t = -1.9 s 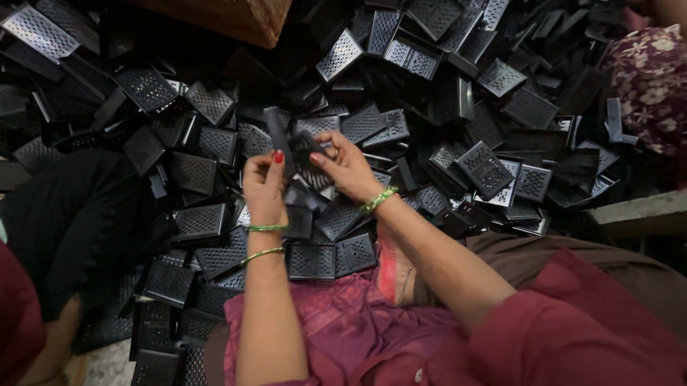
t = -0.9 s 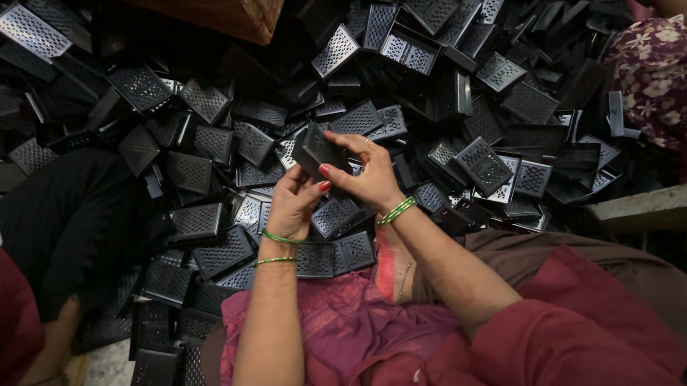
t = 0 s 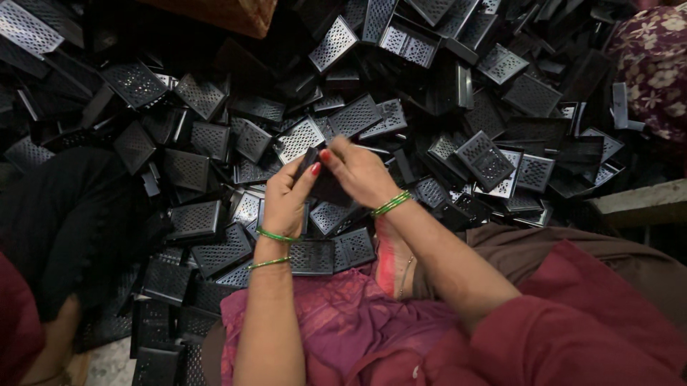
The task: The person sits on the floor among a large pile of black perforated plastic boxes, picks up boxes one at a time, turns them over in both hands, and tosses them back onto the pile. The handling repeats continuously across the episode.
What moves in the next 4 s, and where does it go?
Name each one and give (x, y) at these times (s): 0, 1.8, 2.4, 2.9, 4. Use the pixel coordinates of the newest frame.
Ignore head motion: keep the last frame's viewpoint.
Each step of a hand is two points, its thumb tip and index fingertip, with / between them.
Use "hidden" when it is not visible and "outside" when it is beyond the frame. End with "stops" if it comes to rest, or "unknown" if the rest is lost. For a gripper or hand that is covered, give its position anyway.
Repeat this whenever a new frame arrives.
black perforated plastic box half: hidden (317, 170) (303, 164) (296, 160) (298, 158)
left hand: (314, 170)/(318, 157) (330, 181)/(297, 162) (296, 162)/(307, 153) (286, 155)/(279, 137) (283, 157)/(291, 131)
right hand: (322, 157)/(331, 157) (327, 80)/(314, 49) (312, 146)/(321, 112) (295, 175)/(303, 135) (306, 164)/(307, 133)

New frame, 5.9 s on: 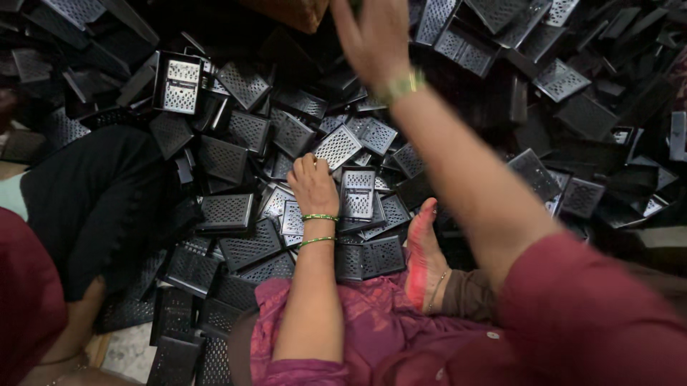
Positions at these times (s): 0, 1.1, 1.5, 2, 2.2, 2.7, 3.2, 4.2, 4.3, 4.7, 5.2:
black perforated plastic box half: hidden (327, 193) (330, 205) (345, 209) (352, 194) (336, 189) (335, 175) (342, 189) (342, 190) (349, 197) (331, 204)
black perforated plastic box half: hidden (426, 146) (348, 203) (355, 201) (361, 189) (350, 168) (346, 155) (346, 187) (346, 188) (355, 193) (334, 198)
left hand: (330, 172)/(324, 163) (305, 150)/(307, 166) (310, 160)/(312, 175) (327, 163)/(325, 170) (340, 159)/(337, 160) (319, 151)/(346, 145) (322, 156)/(343, 145) (328, 158)/(326, 132) (327, 159)/(324, 131) (325, 153)/(337, 158) (299, 157)/(311, 167)
right hand: (349, 32)/(362, 19) (420, 157)/(422, 138) (360, 188)/(339, 183) (359, 194)/(347, 197) (359, 188)/(350, 191) (334, 208)/(375, 140) (340, 199)/(367, 145) (348, 206)/(352, 164) (348, 208)/(350, 165) (364, 195)/(348, 180) (354, 205)/(335, 188)

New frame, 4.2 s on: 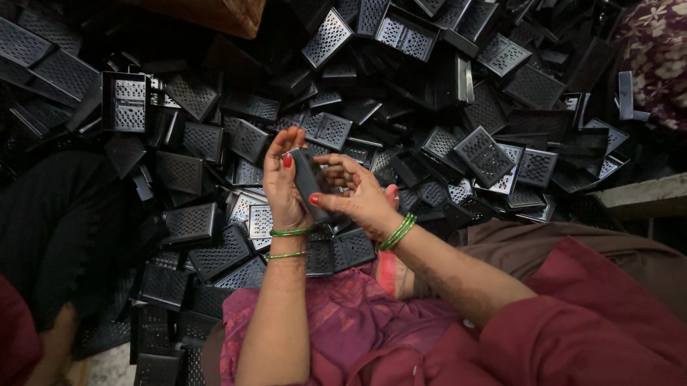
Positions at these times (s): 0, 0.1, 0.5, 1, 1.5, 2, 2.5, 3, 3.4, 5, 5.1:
black perforated plastic box half: (308, 187) (308, 187) (318, 194) (303, 203) (324, 191) (322, 203) (325, 202) (321, 195) (336, 166) hidden hidden
black perforated plastic box half: (311, 184) (311, 185) (324, 189) (306, 196) (325, 186) (324, 201) (328, 200) (323, 193) (339, 163) hidden hidden
left hand: (289, 157)/(285, 133) (288, 159)/(283, 132) (287, 153)/(302, 157) (267, 160)/(281, 169) (283, 155)/(304, 145) (266, 161)/(294, 158) (278, 161)/(293, 158) (273, 166)/(285, 156) (319, 160)/(332, 161) (333, 188)/(294, 169) (326, 179)/(295, 166)
right hand: (314, 202)/(315, 161) (314, 204)/(313, 162) (332, 190)/(316, 177) (322, 201)/(304, 187) (347, 170)/(318, 185) (320, 210)/(313, 172) (325, 214)/(317, 176) (325, 212)/(323, 157) (332, 175)/(341, 136) unknown

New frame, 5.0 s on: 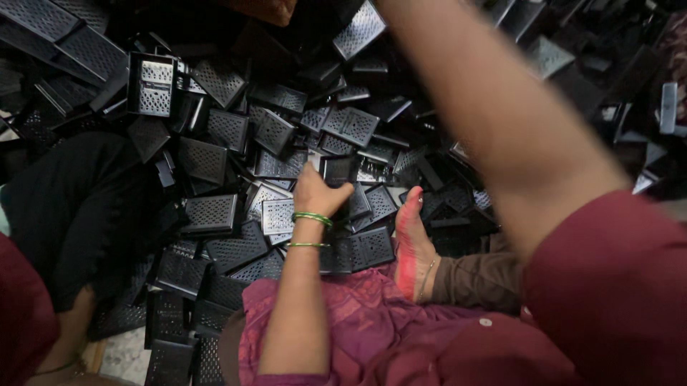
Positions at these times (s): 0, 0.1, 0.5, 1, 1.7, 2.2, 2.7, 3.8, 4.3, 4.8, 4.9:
black perforated plastic box half: (338, 172) (330, 160) (315, 152) (333, 177) (314, 188) (307, 174) (331, 171) (321, 162) hidden hidden hidden
black perforated plastic box half: hidden hidden (359, 114) (336, 147) (326, 162) (333, 169) (337, 168) (324, 159) hidden hidden hidden
left hand: (349, 184)/(311, 162) (343, 175)/(312, 159) (327, 157)/(308, 148) (323, 149)/(320, 149) (282, 145)/(315, 141) (285, 144)/(316, 138) (305, 149)/(325, 137) (298, 145)/(303, 160) (336, 162)/(302, 156) (324, 170)/(310, 160) (310, 170)/(302, 164)

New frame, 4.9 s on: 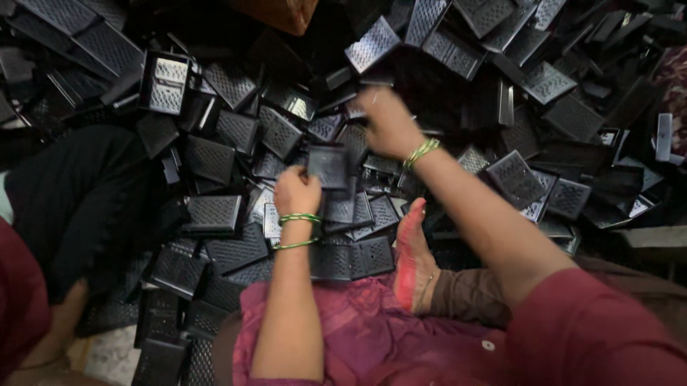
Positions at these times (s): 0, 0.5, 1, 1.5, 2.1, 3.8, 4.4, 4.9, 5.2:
black perforated plastic box half: (327, 167) (306, 159) (322, 146) (317, 160) (317, 161) hidden hidden hidden hidden
black perforated plastic box half: hidden (357, 147) (332, 158) (328, 168) (327, 164) hidden hidden hidden hidden
black perforated plastic box half: hidden hidden hidden hidden hidden (323, 164) (298, 157) (300, 157) (315, 167)
black perforated plastic box half: hidden hidden hidden hidden hidden hidden (383, 129) (313, 170) (323, 166)
left hand: (312, 177)/(304, 170) (290, 162)/(283, 161) (305, 152)/(309, 146) (297, 149)/(317, 140) (298, 153)/(318, 144) (346, 178)/(303, 163) (300, 163)/(294, 152) (272, 149)/(308, 139) (287, 147)/(317, 138)
right hand: (367, 119)/(349, 96) (367, 165)/(367, 131) (329, 172)/(335, 151) (322, 168)/(327, 151) (324, 173)/(331, 149) (338, 31)/(355, 6) (384, 147)/(402, 121) (308, 200)/(318, 153) (315, 194)/(328, 147)

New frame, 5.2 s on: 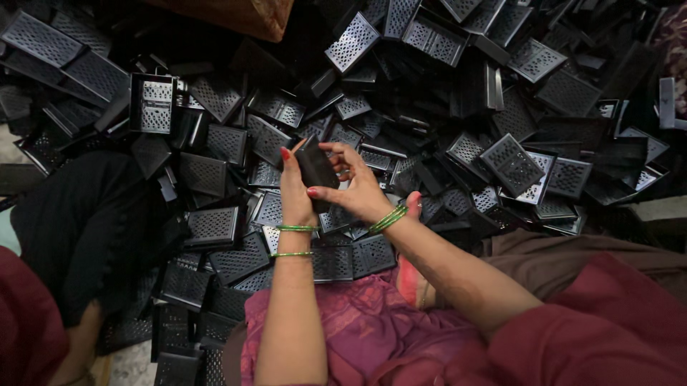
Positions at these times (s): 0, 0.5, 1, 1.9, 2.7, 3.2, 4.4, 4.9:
black perforated plastic box half: hidden hidden hidden hidden hidden (340, 166) (324, 190) (307, 178)
left hand: (280, 153)/(310, 140) (275, 156)/(311, 149) (275, 161)/(310, 152) (295, 158)/(311, 158) (360, 222)/(333, 186) (354, 183)/(324, 156) (283, 152)/(331, 165) (258, 151)/(305, 155)
right hand: (312, 197)/(321, 148) (316, 198)/(317, 155) (312, 190)/(316, 156) (327, 184)/(334, 147) unknown

